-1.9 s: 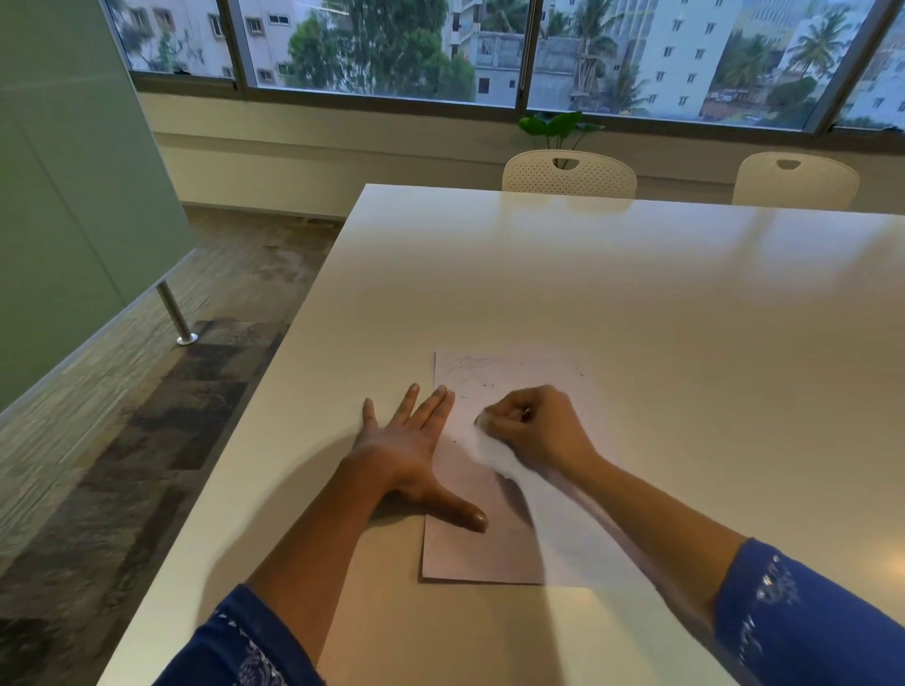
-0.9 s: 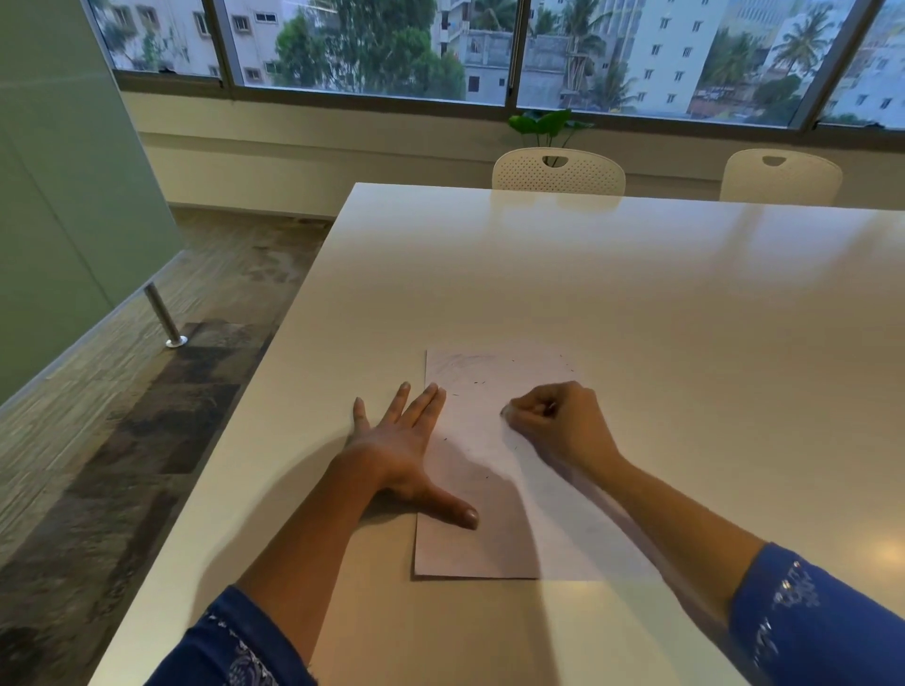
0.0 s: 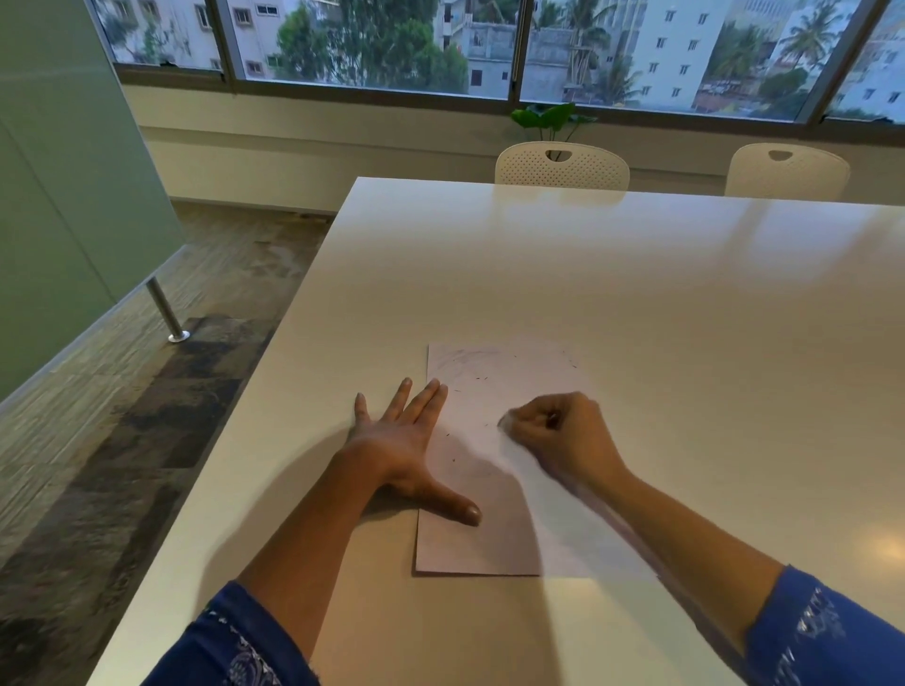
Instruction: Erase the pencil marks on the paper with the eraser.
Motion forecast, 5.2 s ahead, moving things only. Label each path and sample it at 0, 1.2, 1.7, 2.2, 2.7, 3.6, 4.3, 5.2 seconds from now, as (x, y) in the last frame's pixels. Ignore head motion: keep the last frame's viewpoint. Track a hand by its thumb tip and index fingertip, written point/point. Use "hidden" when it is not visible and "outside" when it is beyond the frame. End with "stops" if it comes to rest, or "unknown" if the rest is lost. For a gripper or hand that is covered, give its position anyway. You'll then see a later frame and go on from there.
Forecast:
small white eraser: (505, 421) (500, 444) (497, 451) (512, 439) (537, 412) (505, 366) (477, 363) (449, 376)
left hand: (472, 516)/(443, 385) (471, 515)/(442, 384) (471, 515)/(442, 385) (472, 515)/(442, 384) (472, 514)/(444, 385) (473, 388)/(445, 329) (475, 419)/(444, 339) (472, 422)/(441, 339)
right hand: (505, 421)/(508, 426) (504, 446)/(506, 459) (498, 453)/(505, 471) (518, 437)/(525, 457) (540, 413)/(544, 422) (506, 361)/(509, 360) (478, 360)/(477, 355) (451, 369)/(454, 374)

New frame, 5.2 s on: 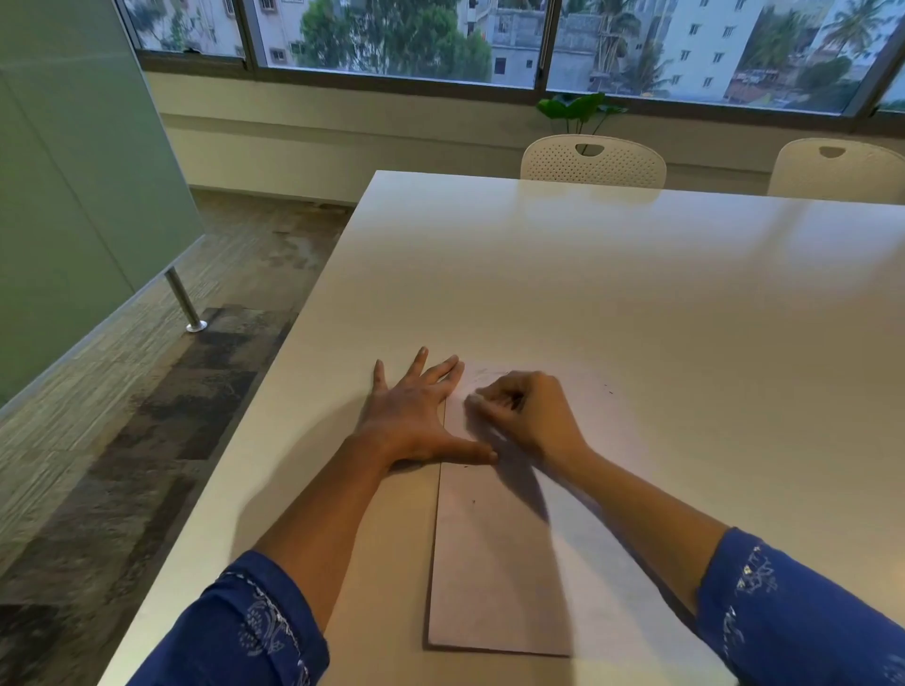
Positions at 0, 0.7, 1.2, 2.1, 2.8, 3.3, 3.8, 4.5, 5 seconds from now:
small white eraser: (471, 400) (523, 368) (522, 368) (498, 369) (450, 403) (452, 400) (469, 387) (492, 368) (479, 372)
left hand: (496, 454)/(462, 356) (499, 453)/(462, 356) (500, 456)/(463, 357) (500, 455)/(463, 357) (493, 452)/(463, 357) (494, 452)/(464, 356) (499, 451)/(462, 355) (530, 501)/(527, 425) (539, 535)/(549, 453)
right hand: (473, 394)/(476, 398) (525, 364)/(526, 368) (524, 363)/(525, 368) (500, 364)/(502, 370) (461, 401)/(463, 410) (436, 393)/(429, 398) (470, 379)/(473, 380) (492, 363)/(496, 371) (481, 367)/(485, 371)

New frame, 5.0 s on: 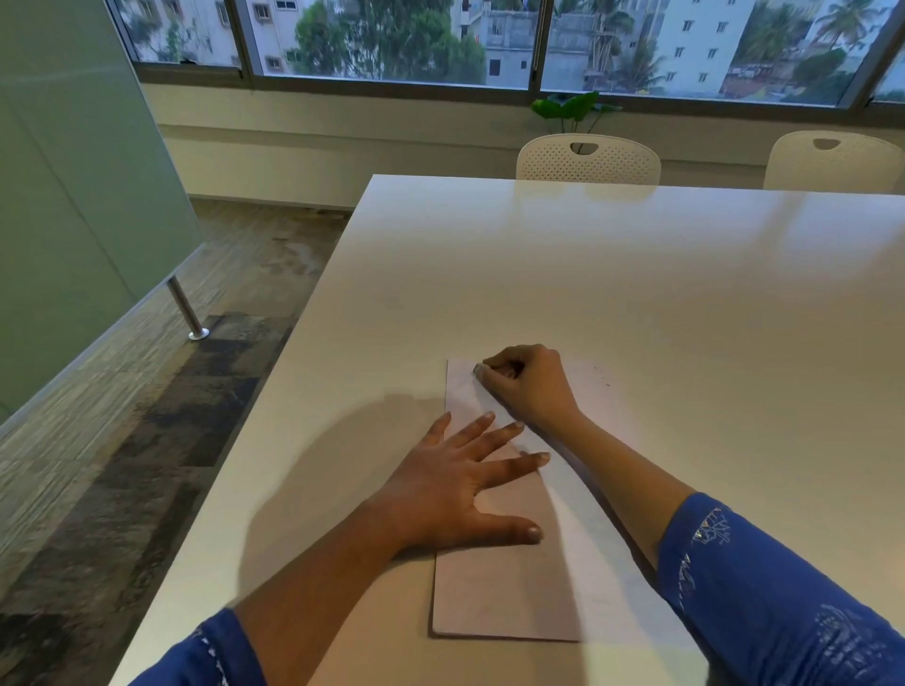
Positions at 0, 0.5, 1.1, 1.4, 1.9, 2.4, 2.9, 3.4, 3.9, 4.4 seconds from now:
small white eraser: (478, 369) (461, 383) (460, 383) (457, 382) (445, 389) (450, 383) (455, 371) (474, 333) (461, 351) (468, 359)
right hand: (479, 364)/(484, 369) (460, 377)/(461, 384) (461, 379)/(464, 382) (459, 376)/(461, 384) (447, 384)/(450, 385) (451, 376)/(457, 379) (456, 363)/(463, 365) (474, 328)/(481, 332) (463, 346)/(467, 348) (471, 351)/(477, 353)

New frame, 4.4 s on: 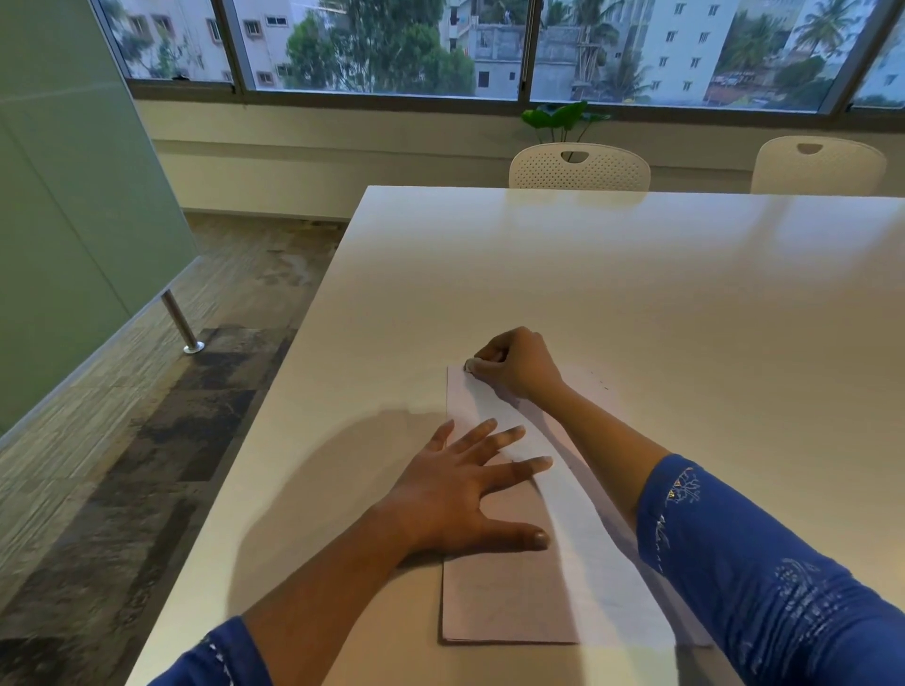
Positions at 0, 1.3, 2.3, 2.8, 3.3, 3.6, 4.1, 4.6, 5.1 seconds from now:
small white eraser: (468, 366) (596, 427) (510, 461) (481, 470) (463, 516) (514, 479) (518, 476) (530, 480) (523, 496)
left hand: (543, 532)/(546, 450) (522, 559)/(502, 429) (474, 636)/(474, 448) unknown
right hand: (471, 358)/(477, 360) (598, 423)/(597, 425) (507, 456)/(510, 455) (484, 467)/(495, 479) (467, 505)/(473, 508) (512, 472)/(517, 476) (517, 472)/(518, 476) (531, 476)/(538, 491) (525, 494)/(528, 505)

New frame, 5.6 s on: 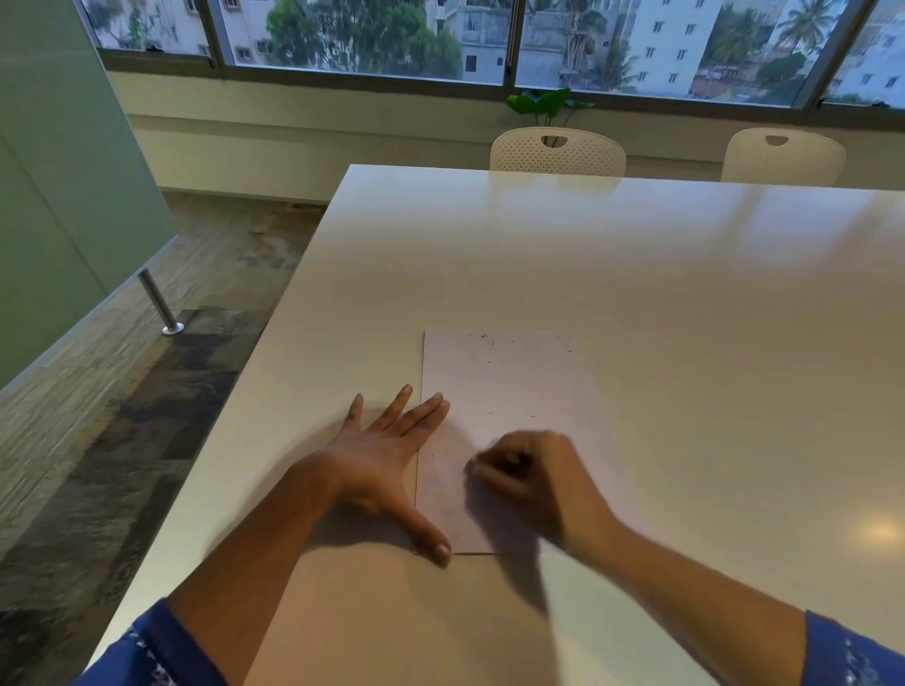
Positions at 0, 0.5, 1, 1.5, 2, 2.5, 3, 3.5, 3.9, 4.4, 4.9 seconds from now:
small white eraser: (471, 468) (433, 477) (429, 482) (460, 502) (469, 489) (545, 450) (544, 452) (540, 453) (529, 453) (517, 444) (551, 428)
left hand: (441, 551)/(444, 399) (440, 555)/(447, 400) (439, 551)/(446, 399) (441, 555)/(446, 399) (441, 554)/(444, 399) (447, 537)/(451, 397) (473, 567)/(501, 431) (468, 551)/(495, 429) stops
right hand: (476, 462)/(479, 467) (437, 469)/(438, 465) (432, 474)/(433, 470) (464, 501)/(466, 496) (477, 484)/(479, 480) (549, 453)/(542, 448) (551, 458)/(542, 445) (537, 460)/(532, 447) (531, 458)/(534, 467) (514, 444)/(514, 444) (550, 423)/(553, 434)

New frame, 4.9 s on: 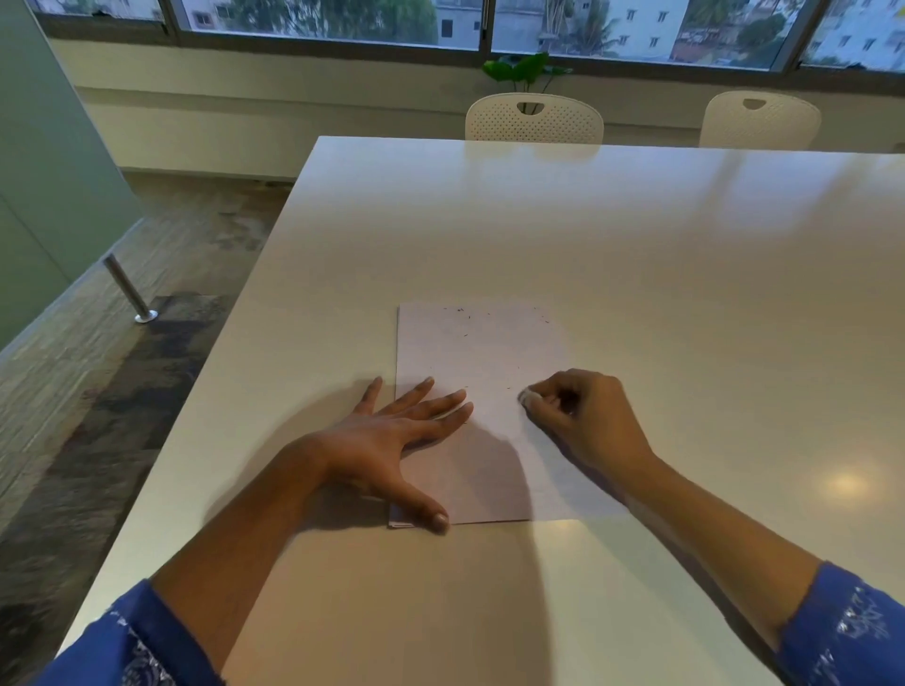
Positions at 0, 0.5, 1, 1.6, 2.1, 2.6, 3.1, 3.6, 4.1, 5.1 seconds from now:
small white eraser: (526, 397) (532, 398) (516, 419) (475, 492) (501, 456) (532, 429) (532, 433) (535, 427) (534, 416) (519, 400)
right hand: (525, 393)/(528, 404) (530, 391)/(534, 400) (516, 414)/(521, 426) (481, 497)/(475, 494) (504, 456)/(504, 456) (533, 429)/(537, 432) (533, 432)/(537, 437) (536, 426)/(542, 434) (533, 415)/(540, 426) (517, 395)/(520, 403)

